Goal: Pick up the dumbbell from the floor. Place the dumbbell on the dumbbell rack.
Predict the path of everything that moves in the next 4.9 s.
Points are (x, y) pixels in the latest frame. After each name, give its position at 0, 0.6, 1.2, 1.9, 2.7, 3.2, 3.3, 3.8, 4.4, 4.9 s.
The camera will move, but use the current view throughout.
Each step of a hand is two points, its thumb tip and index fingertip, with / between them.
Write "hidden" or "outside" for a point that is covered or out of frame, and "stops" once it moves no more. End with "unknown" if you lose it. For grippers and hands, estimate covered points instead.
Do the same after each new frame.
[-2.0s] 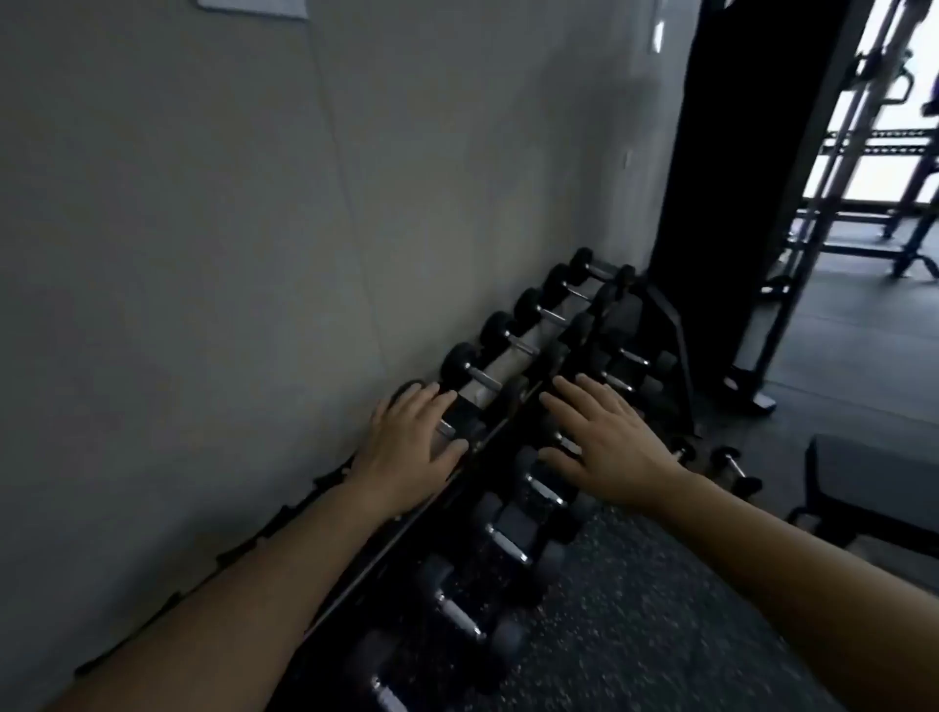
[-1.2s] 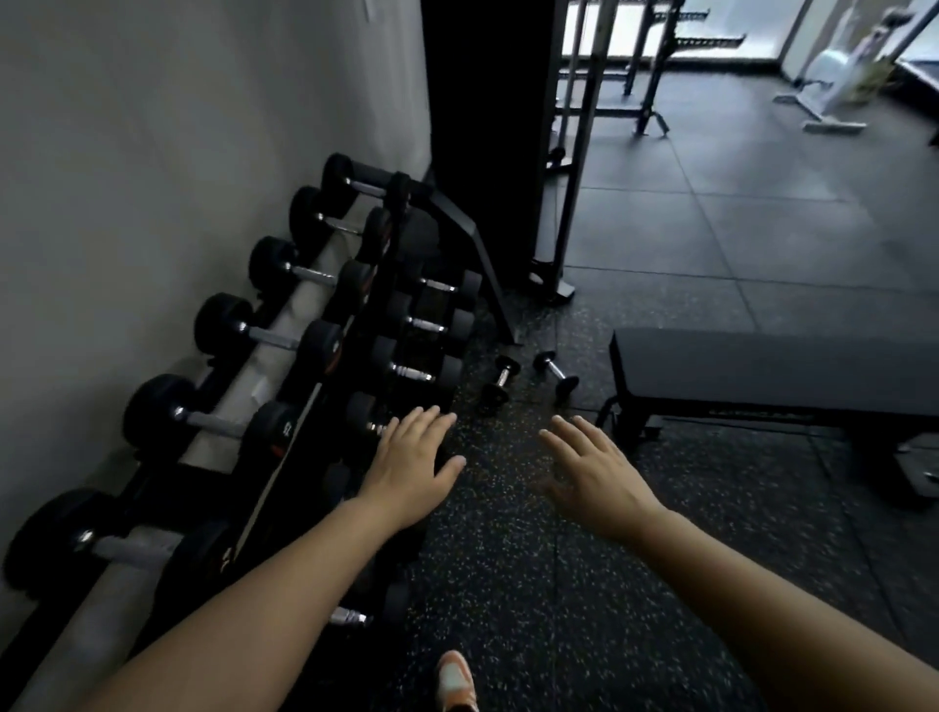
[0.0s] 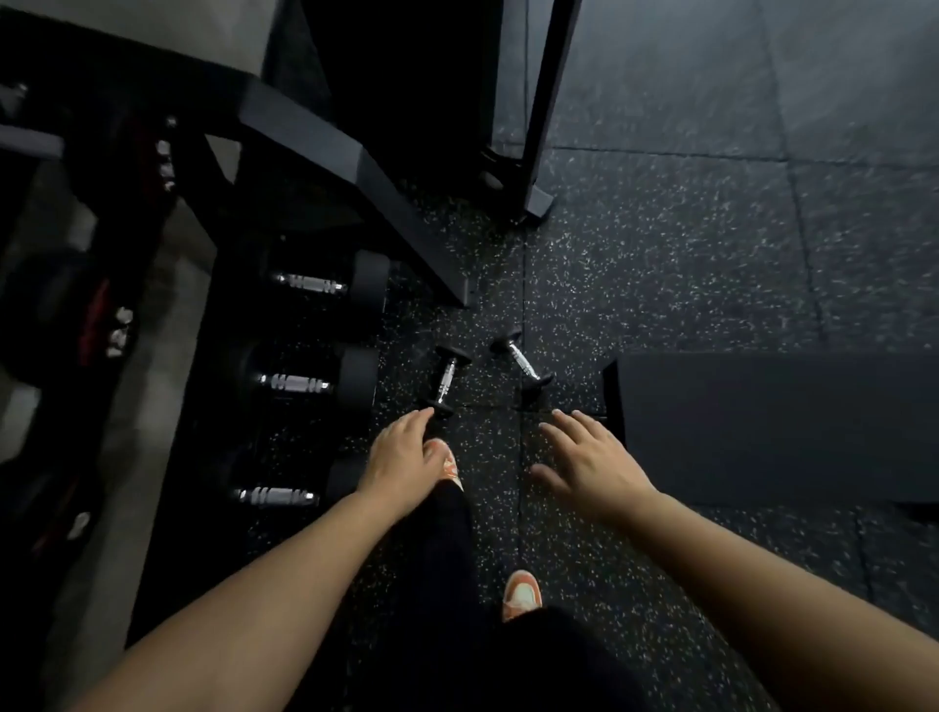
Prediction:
thin-headed black dumbbell: (446, 380) (446, 380) (448, 383) (465, 354) (388, 441) outside outside hidden hidden hidden
thin-headed black dumbbell: (522, 363) (522, 363) (521, 365) (530, 342) (491, 302) outside outside hidden hidden hidden
left hand: (441, 443)/(426, 408) (460, 377)/(451, 372) (456, 368)/(447, 379) (470, 331)/(464, 347) (348, 394)/(367, 413) outside outside unknown
right hand: (534, 462)/(544, 416) (519, 372)/(516, 356) (504, 350)/(513, 355) (514, 323)/(520, 329) (433, 284)/(458, 293) outside outside unknown

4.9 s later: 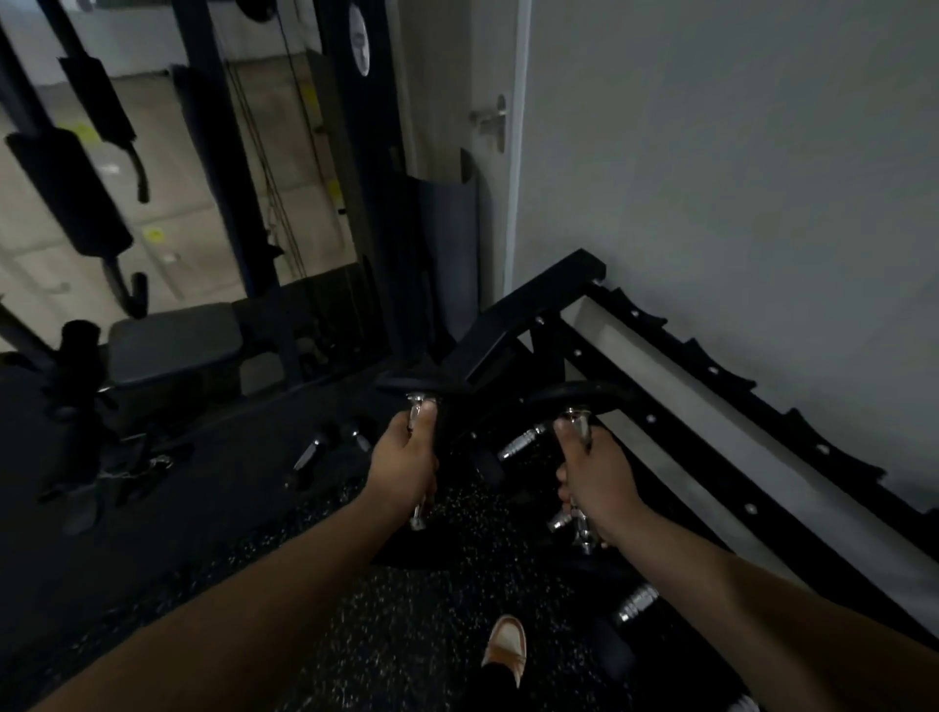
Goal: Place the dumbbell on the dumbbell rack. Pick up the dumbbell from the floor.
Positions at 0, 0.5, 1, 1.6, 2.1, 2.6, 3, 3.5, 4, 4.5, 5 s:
thin-headed black dumbbell: (417, 464) (492, 332) (582, 316) (601, 332) (603, 334) (603, 335) (603, 331) (599, 323) stops
thin-headed black dumbbell: (582, 479) (597, 379) (646, 378) (676, 404) (686, 405) (687, 414) (684, 395) (692, 394) stops
left hand: (427, 409)/(428, 444) (511, 290)/(506, 316) (611, 288)/(600, 311) (631, 305)/(621, 324) (633, 306)/(617, 327) (635, 304)/(620, 329) (630, 317)/(619, 325) (513, 310)/(508, 315) (334, 340)/(329, 340) (275, 395)/(270, 399) (301, 440)/(292, 443)
right hand: (561, 424)/(562, 445) (590, 329)/(590, 350) (662, 331)/(654, 349) (693, 355)/(683, 379) (703, 359)/(694, 379) (700, 368)/(699, 390) (671, 355)/(702, 372) (568, 314)/(606, 316) (383, 330)/(416, 322) (315, 390)/(340, 376) (325, 443)/(341, 432)

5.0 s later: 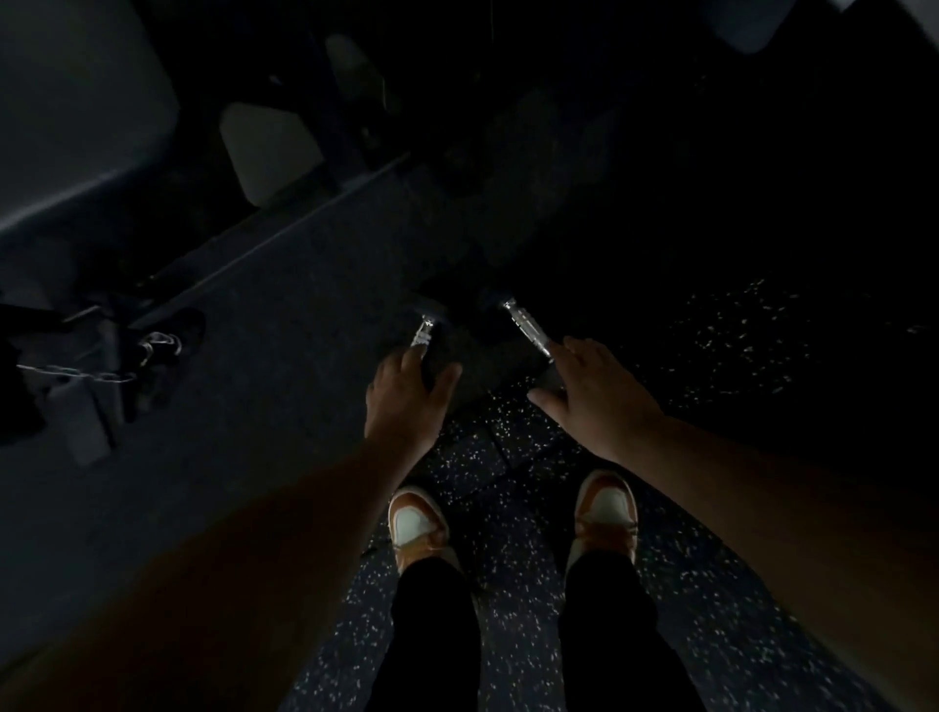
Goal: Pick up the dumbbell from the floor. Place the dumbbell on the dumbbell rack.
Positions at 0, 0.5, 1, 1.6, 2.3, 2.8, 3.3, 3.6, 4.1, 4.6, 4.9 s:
thick-headed black dumbbell: (420, 344) (420, 344) (417, 350) (416, 355) (422, 353) (428, 305) hidden hidden hidden hidden hidden
thick-headed black dumbbell: (530, 329) (530, 329) (528, 332) (537, 336) (538, 341) (658, 308) hidden hidden hidden hidden hidden
left hand: (452, 362)/(421, 348) (452, 343)/(423, 328) (431, 329)/(424, 329) (431, 327)/(423, 327) (434, 316)/(430, 326) (435, 225)/(436, 250) unknown
right hand: (529, 390)/(554, 339) (501, 360)/(522, 318) (505, 325)/(525, 306) (507, 311)/(525, 306) (512, 307)/(528, 303) (633, 227)/(641, 243) unknown

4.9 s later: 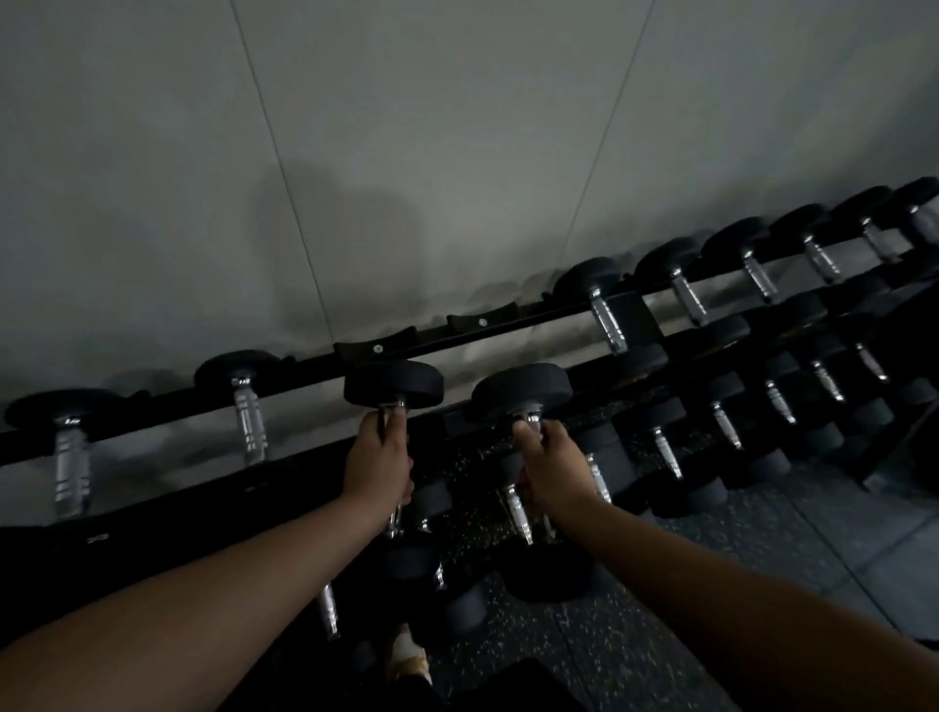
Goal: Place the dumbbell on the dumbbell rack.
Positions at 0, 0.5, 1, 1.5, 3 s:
thick-headed black dumbbell: (393, 470) (409, 384) (397, 379) stops
thick-headed black dumbbell: (538, 477) (537, 359) (522, 334) (510, 336) (511, 342)
left hand: (396, 406)/(403, 427) (400, 344)/(405, 363) (387, 343)/(385, 359) (383, 338)/(384, 349) (380, 355)/(358, 356)
right hand: (517, 423)/(524, 442) (513, 331)/(516, 350) (501, 313)/(504, 326) (490, 315)/(492, 327) (467, 331)/(478, 320)

